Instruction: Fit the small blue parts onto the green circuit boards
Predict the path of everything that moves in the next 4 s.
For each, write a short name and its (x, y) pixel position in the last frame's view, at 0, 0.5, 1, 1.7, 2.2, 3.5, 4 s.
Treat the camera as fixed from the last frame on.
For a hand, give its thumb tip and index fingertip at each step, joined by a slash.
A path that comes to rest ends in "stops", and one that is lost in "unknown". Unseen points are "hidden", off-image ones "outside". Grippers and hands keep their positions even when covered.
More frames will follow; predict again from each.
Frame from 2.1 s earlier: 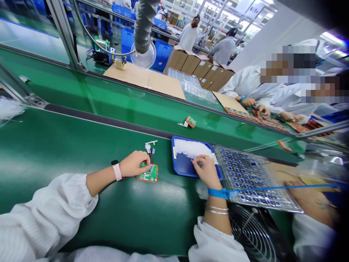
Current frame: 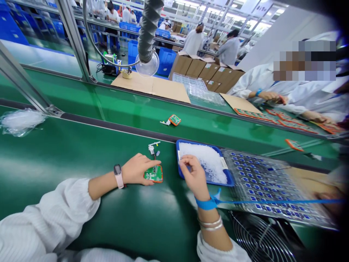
green circuit board in orange case: (153, 173) (141, 108) (82, 100) stops
green circuit board in orange case: (174, 120) (174, 120) (174, 113) (156, 167) (149, 179) (151, 174) (149, 177)
left hand: (154, 183)/(160, 162) (140, 115)/(137, 104) (168, 120)/(164, 113) (151, 177)/(158, 162) (157, 168)/(157, 171) (156, 184)/(157, 170) (157, 168)/(157, 171)
right hand: (180, 163)/(179, 165) (203, 160)/(202, 163) (201, 163)/(201, 166) (192, 161)/(190, 164) (159, 169)/(158, 172) (203, 164)/(203, 167) (159, 168)/(158, 172)

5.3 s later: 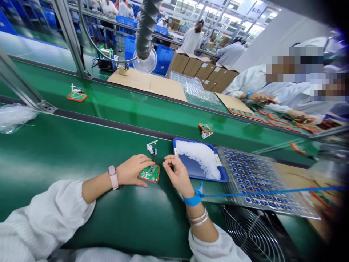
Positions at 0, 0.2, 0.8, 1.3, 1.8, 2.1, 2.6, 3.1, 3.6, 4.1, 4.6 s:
green circuit board in orange case: (149, 172) (153, 165) (137, 113) (103, 101) stops
green circuit board in orange case: (206, 128) (206, 128) (206, 128) (206, 128) (206, 128) (206, 128) (206, 128) (206, 128) (206, 128) (172, 113) hidden
left hand: (149, 184)/(155, 165) (152, 171)/(157, 152) (140, 117)/(138, 105) unknown
right hand: (167, 163)/(165, 165) (202, 159)/(201, 159) (203, 166)/(196, 161) (202, 165)/(194, 161) (199, 162)/(195, 159) (197, 162)/(192, 159) (199, 165)/(191, 162) (199, 165)/(193, 163) (196, 160)/(196, 164) stops

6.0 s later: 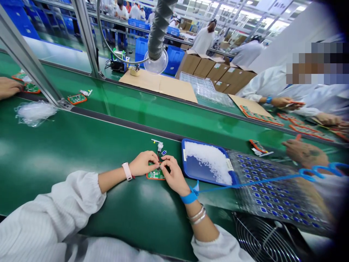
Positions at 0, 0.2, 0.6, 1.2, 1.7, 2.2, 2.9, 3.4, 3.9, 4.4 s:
green circuit board in orange case: (156, 173) (154, 171) (157, 169) (159, 165) (157, 166) (158, 166) (168, 166) (154, 99) (136, 108) (96, 90)
left hand: (159, 166)/(159, 168) (158, 164)/(158, 167) (159, 179)/(160, 164) (156, 179)/(162, 163) (163, 163)/(162, 166) (161, 164)/(160, 167) (156, 181)/(162, 160) (146, 111)/(138, 99) (131, 115)/(128, 108) (132, 126)/(131, 122)
right hand: (161, 166)/(161, 169) (162, 165)/(161, 169) (174, 162)/(172, 165) (203, 166)/(204, 169) (164, 164)/(163, 168) (163, 165)/(162, 169) (199, 160)/(197, 162) (202, 162)/(202, 166) (202, 163)/(200, 166) (206, 163)/(204, 166)

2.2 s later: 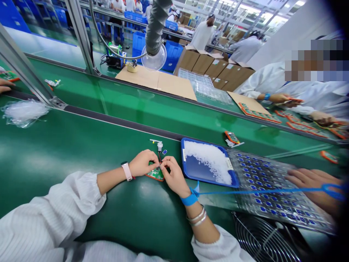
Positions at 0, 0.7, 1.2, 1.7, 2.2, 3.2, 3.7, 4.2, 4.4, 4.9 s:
green circuit board in orange case: (156, 173) (168, 173) (153, 97) (132, 107) (82, 89) stops
left hand: (160, 165)/(159, 168) (154, 183)/(161, 160) (144, 109)/(136, 96) (128, 114)/(125, 107) (129, 125)/(128, 121) (133, 122)/(134, 120) unknown
right hand: (161, 165)/(161, 170) (199, 159)/(197, 162) (202, 162)/(201, 165) (202, 162)/(199, 166) (205, 162)/(203, 165) stops

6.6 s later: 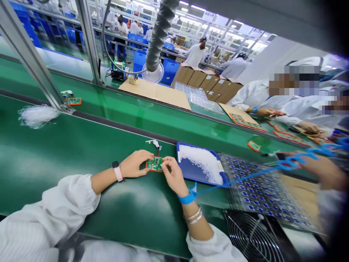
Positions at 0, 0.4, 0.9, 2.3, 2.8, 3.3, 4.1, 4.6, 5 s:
green circuit board in orange case: (155, 164) (152, 166) (154, 160) (163, 164) (165, 159) (164, 160) (156, 115) (125, 101) (125, 101)
green circuit board in orange case: (286, 158) (286, 158) (286, 158) (286, 158) (286, 158) (286, 158) (286, 158) (220, 131) (216, 127)
left hand: (148, 170)/(155, 161) (158, 167)/(159, 160) (158, 159)/(157, 162) (162, 161)/(162, 161) (159, 162)/(159, 165) (156, 180)/(162, 161) (151, 127)/(151, 117) (207, 143)/(200, 144) (202, 134)/(198, 135)
right hand: (164, 163)/(163, 166) (161, 159)/(160, 162) (161, 160)/(160, 164) (171, 159)/(169, 162) (162, 162)/(162, 166) (166, 162)/(165, 165) (186, 157)/(185, 159) (209, 161)/(205, 162) (206, 160)/(202, 162)

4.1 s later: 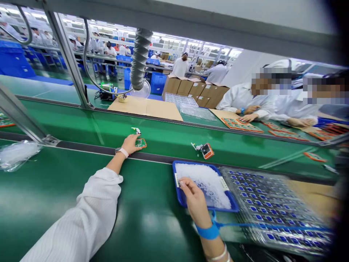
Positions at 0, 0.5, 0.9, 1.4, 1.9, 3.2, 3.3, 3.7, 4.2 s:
green circuit board in orange case: (140, 143) (97, 142) stops
green circuit board in orange case: (207, 151) (206, 151) (198, 145) (162, 170) (154, 185) (148, 197) (149, 196) stops
left hand: (142, 148)/(142, 136) (203, 160)/(196, 161) (196, 148)/(192, 149) (157, 165)/(156, 162) (153, 197)/(156, 178) (151, 187)/(151, 189) (153, 189)/(153, 189) (152, 195)/(154, 189) (154, 190)/(155, 188)
right hand: (182, 183)/(181, 184) (208, 186)/(204, 186) (204, 184)/(201, 186) (206, 187)/(206, 190) (201, 189)/(201, 192) (156, 188)/(154, 193) (161, 187)/(159, 191) (202, 186)/(203, 190) (190, 184)/(188, 188)

